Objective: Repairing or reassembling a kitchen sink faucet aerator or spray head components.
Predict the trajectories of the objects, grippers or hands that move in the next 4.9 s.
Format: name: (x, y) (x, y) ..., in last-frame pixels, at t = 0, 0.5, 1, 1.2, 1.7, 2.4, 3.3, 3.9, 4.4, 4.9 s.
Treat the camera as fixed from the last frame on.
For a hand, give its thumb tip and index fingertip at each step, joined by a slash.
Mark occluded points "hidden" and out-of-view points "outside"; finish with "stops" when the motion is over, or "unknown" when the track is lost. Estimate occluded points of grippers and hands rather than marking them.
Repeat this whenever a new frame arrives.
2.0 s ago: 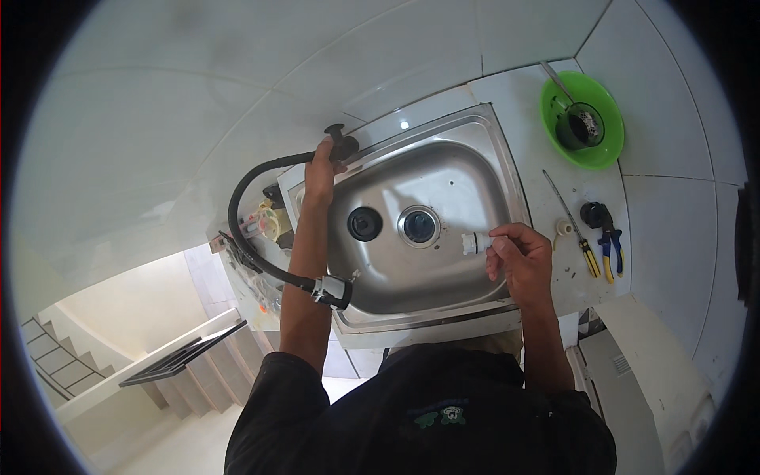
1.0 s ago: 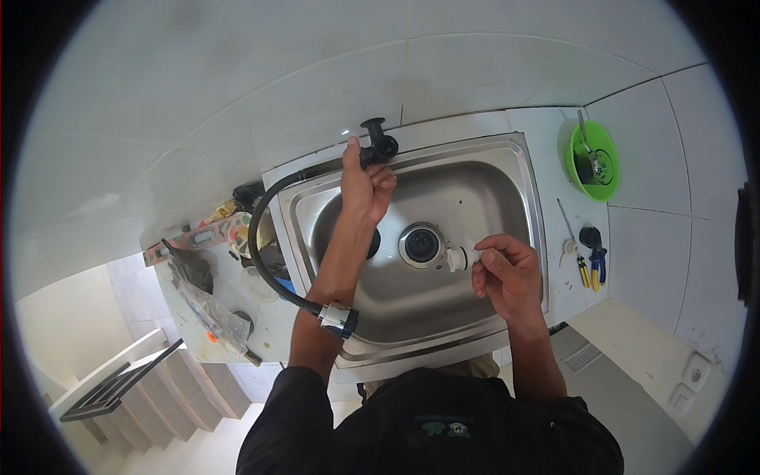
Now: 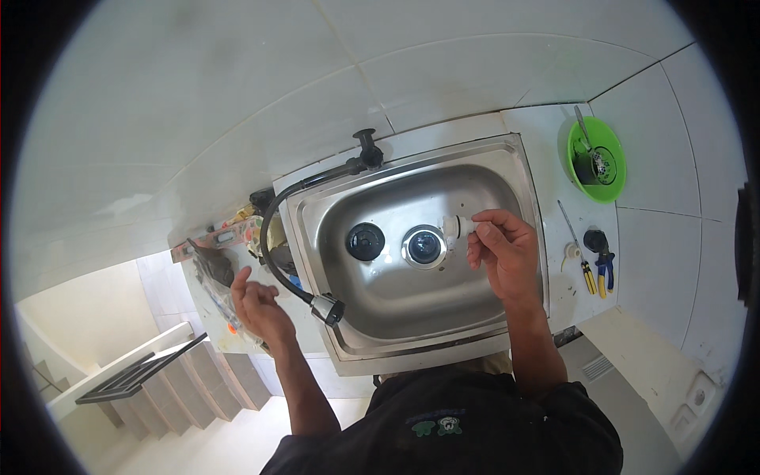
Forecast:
white plastic faucet cartridge: (457, 227) (461, 231) (436, 240) (425, 239) (412, 246) (411, 276) (414, 285) (398, 296) (392, 305) (403, 296)
small red rubber seal: hidden (403, 258) (379, 234) (377, 235) (384, 255) hidden (393, 300) (374, 302) stops
left hand: (249, 284)/(248, 268) (394, 259)/(388, 239) (375, 240)/(372, 224) (371, 240)/(368, 223) (381, 254)/(382, 241) (386, 291)/(386, 283) (403, 313)/(386, 298) (372, 312)/(367, 295) (373, 312)/(371, 299) (375, 317)/(366, 291)
right hand: (485, 226)/(476, 218) (490, 226)/(480, 219) (466, 242)/(457, 232) (455, 241)/(447, 231) (445, 250)/(437, 236) (440, 274)/(432, 260) (423, 287)/(410, 278) (424, 298)/(416, 282) (421, 311)/(412, 297) (422, 305)/(416, 287)

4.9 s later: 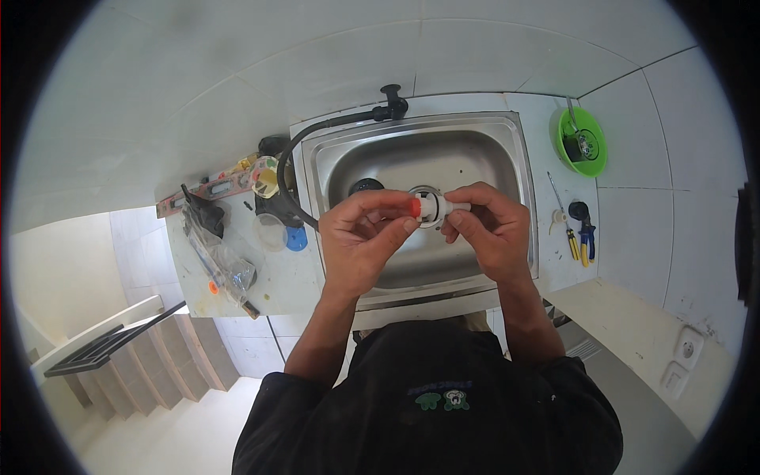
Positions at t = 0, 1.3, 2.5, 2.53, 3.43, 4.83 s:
small red rubber seal: (414, 207) (425, 196) (402, 190) (403, 190) (425, 203) (423, 215)
left hand: (411, 223)/(406, 195) (424, 212)/(413, 192) (384, 194)/(389, 179) (384, 194)/(389, 179) (419, 219)/(415, 200) (422, 229)/(422, 209)
right hand: (452, 217)/(448, 199) (447, 204)/(445, 183) (445, 209)/(441, 192) (446, 209)/(441, 192) (450, 211)/(443, 193) (459, 218)/(455, 205)

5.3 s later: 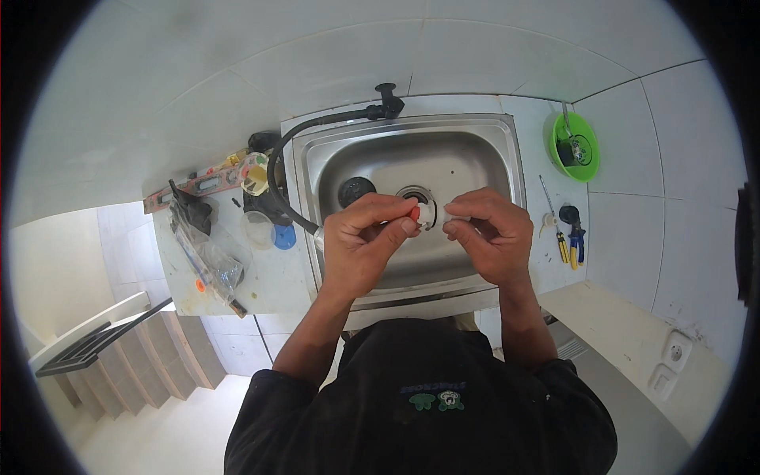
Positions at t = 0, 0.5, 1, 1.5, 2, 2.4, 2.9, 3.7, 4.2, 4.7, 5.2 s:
white plastic faucet cartridge: (431, 215) (423, 226) (434, 167) (435, 148) (426, 104) (409, 95) (395, 97) (432, 136) (448, 180) hidden hidden
small red rubber seal: (414, 214) (404, 226) (412, 171) (415, 155) (411, 111) (399, 100) (396, 103) (391, 108) (391, 108) (391, 108) hidden
left hand: (412, 228)/(414, 203) (402, 236)/(405, 219) (409, 185)/(409, 173) (413, 167)/(406, 148) (394, 172)/(385, 153) (377, 187)/(367, 168) (382, 194)/(373, 175) (385, 166)/(378, 153) (410, 169)/(404, 162) (361, 119)/(365, 121) (367, 109)/(358, 106)
right hand: (453, 225)/(451, 208) (441, 242)/(437, 226) (437, 193)/(441, 178) (435, 172)/(435, 159) (435, 121)/(432, 112) (425, 100)/(420, 94) (417, 96)/(410, 90) (447, 144)/(442, 140) (447, 181)/(447, 177) (438, 138)/(435, 137) (396, 92)/(389, 98)

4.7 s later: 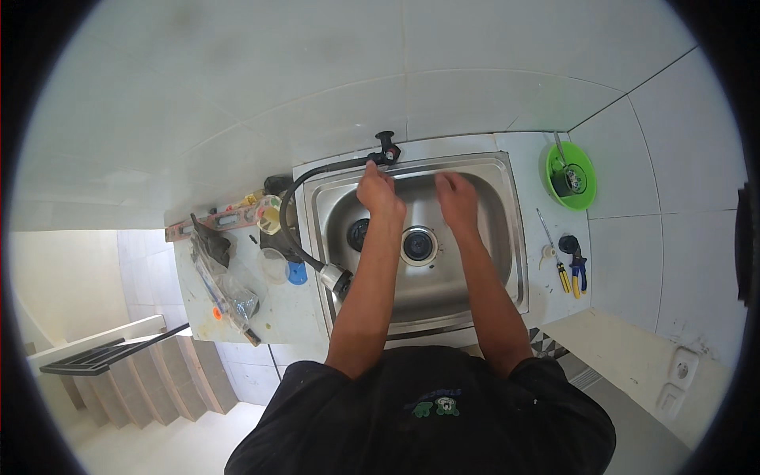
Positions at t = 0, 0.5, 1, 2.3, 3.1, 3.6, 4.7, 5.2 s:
black flexible faucet spout with chrome spray head: (284, 204) (280, 204) (388, 158) (393, 133) (475, 149) (495, 158) stops
left hand: (371, 161)/(376, 163) (377, 152)/(368, 149) (397, 148)/(386, 141) (386, 156)/(384, 142) (400, 154)/(387, 141) (399, 253)/(382, 243) (390, 265)/(390, 289) (492, 337)/(476, 346)
right hand: (442, 178)/(440, 177) (403, 135)/(397, 141) (404, 136)/(398, 142) (395, 144)/(389, 148) (412, 159)/(408, 163) (437, 243)/(434, 242) (477, 372)/(481, 354) (545, 382)/(547, 375)

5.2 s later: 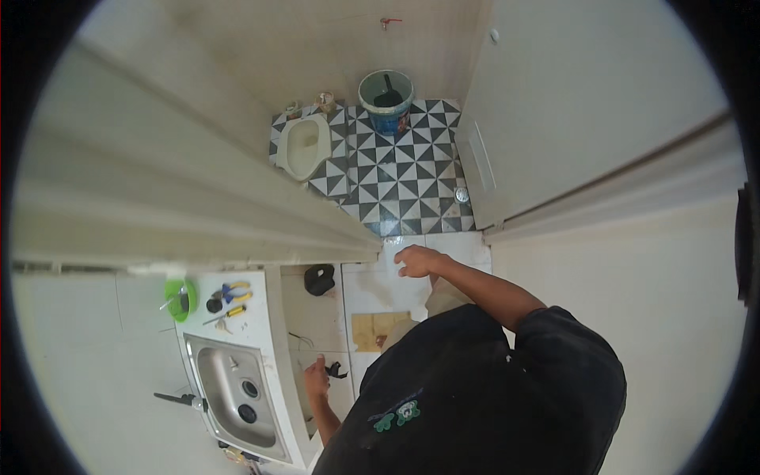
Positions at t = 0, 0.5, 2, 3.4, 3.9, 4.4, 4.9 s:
black flexible faucet spout with chrome spray head: (164, 397) (164, 397) (164, 397) (164, 397) (164, 397) (166, 370) (196, 430)
left hand: (316, 354)/(321, 371) (338, 319)/(350, 328) (448, 246)/(462, 244) (302, 385)/(301, 376) (206, 408)/(217, 416) (191, 382)/(201, 392) (198, 395)/(210, 397)
right hand: (399, 274)/(398, 265) (419, 127)/(422, 123) (393, 30)/(399, 37) (403, 162)/(397, 168) (405, 228)/(405, 228) (412, 283)/(416, 280) (299, 346)/(296, 336)

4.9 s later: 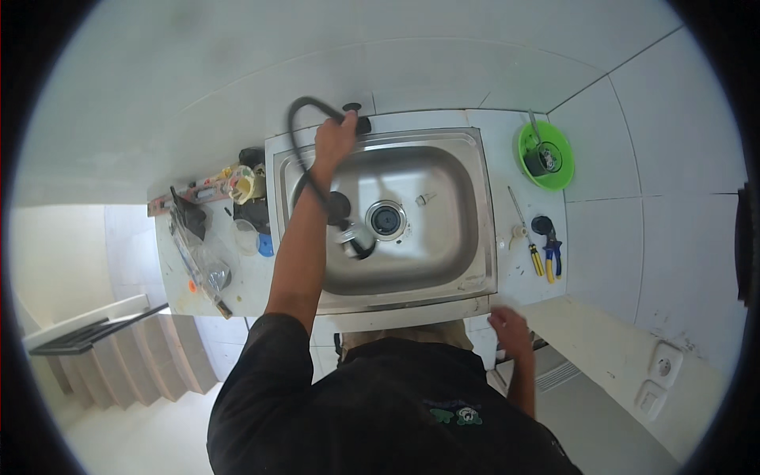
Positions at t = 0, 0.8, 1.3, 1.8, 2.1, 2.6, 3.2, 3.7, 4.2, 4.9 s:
black flexible faucet spout with chrome spray head: (292, 121) (242, 166) (252, 157) (255, 167) stops
white plastic faucet cartridge: (425, 199) (425, 199) (425, 199) (425, 199) (425, 199) (425, 199) (425, 199) (425, 199) (416, 211) (397, 234)
small red rubber seal: hidden hidden hidden hidden hidden (368, 205) (419, 212) (453, 218) hidden hidden
small white ceramic valve disc with holes: hidden hidden hidden hidden hidden (374, 192) (400, 239) (410, 223) (392, 225) hidden
small white notched ceramic valve disc: hidden hidden hidden hidden hidden hidden hidden (406, 232) (389, 235) hidden
left hand: (354, 114)/(344, 128) (234, 187)/(247, 185) (362, 144)/(338, 132) (365, 140)/(338, 137) (365, 138)/(338, 132) (360, 191)/(375, 174) (391, 229)/(407, 224) (405, 212)/(417, 214) (380, 213)/(396, 214) (373, 228)/(398, 239)
right hand: (490, 320)/(494, 309) (429, 255)/(428, 240) (416, 237)/(413, 222) (438, 241)/(438, 228) (441, 238)/(439, 225) (418, 207)/(414, 192) (406, 246)/(403, 237) (460, 209)/(452, 212) (435, 204)/(428, 194) (401, 253)/(400, 229)

